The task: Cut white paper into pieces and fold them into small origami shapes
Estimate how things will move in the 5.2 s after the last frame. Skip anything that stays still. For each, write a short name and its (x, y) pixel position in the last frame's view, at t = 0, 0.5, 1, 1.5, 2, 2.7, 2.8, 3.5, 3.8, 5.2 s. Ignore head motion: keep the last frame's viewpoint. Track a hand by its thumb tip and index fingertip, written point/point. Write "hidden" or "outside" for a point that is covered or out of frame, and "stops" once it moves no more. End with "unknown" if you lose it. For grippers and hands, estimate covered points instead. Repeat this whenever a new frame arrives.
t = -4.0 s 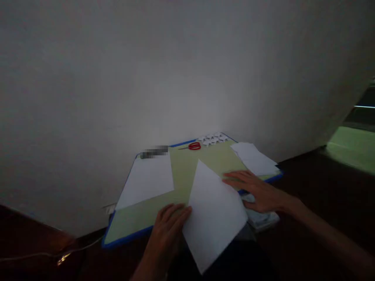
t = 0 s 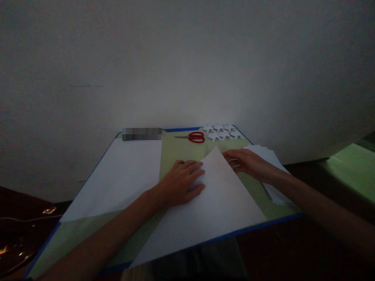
white sheet of paper: (210, 207) (215, 192) (211, 185) (211, 187) (210, 190) (212, 189) (212, 189) (213, 190) stops
right hand: (225, 153)/(218, 160) (218, 165)/(215, 168) (211, 162)/(212, 167) (211, 161)/(211, 166) (209, 157)/(208, 163) (209, 157)/(211, 164) (209, 156)/(211, 163) (213, 161)/(216, 168) (215, 162)/(218, 168) (219, 163)/(222, 172)

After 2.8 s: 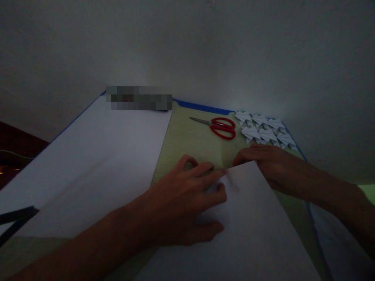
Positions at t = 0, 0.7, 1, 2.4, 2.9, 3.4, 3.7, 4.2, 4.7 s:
white sheet of paper: (234, 238) (237, 242) (237, 242) (240, 243) (237, 242) (236, 247) stops
left hand: (222, 225)/(222, 199) (222, 225)/(226, 193) (223, 224)/(225, 194) (224, 223)/(229, 189) (224, 223)/(229, 190) (224, 223)/(224, 196) (224, 222)/(227, 196) (224, 222)/(229, 195) (225, 223)/(230, 193)
right hand: (241, 169)/(239, 180) (248, 182)/(248, 193) (252, 186)/(251, 194) (257, 190)/(257, 205) (251, 183)/(242, 196) (247, 183)/(236, 190) (257, 192)/(242, 198) (252, 192)/(233, 195) unknown

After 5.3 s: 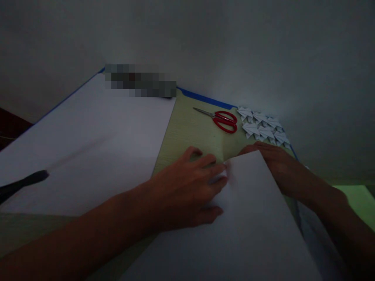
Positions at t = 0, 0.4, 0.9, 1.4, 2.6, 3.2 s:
left hand: (221, 209)/(225, 184) (221, 209)/(223, 186) (221, 209)/(224, 189) stops
right hand: (242, 165)/(243, 178) (240, 168)/(240, 173) (249, 186)/(243, 195) (250, 188)/(232, 191) unknown

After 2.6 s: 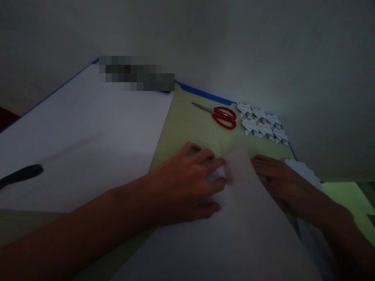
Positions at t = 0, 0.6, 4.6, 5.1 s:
white sheet of paper: (231, 223) (233, 222) (234, 213) (232, 215)
left hand: (217, 206)/(222, 186) (216, 204)/(220, 188) (222, 194)/(225, 186) (219, 209)/(227, 188)

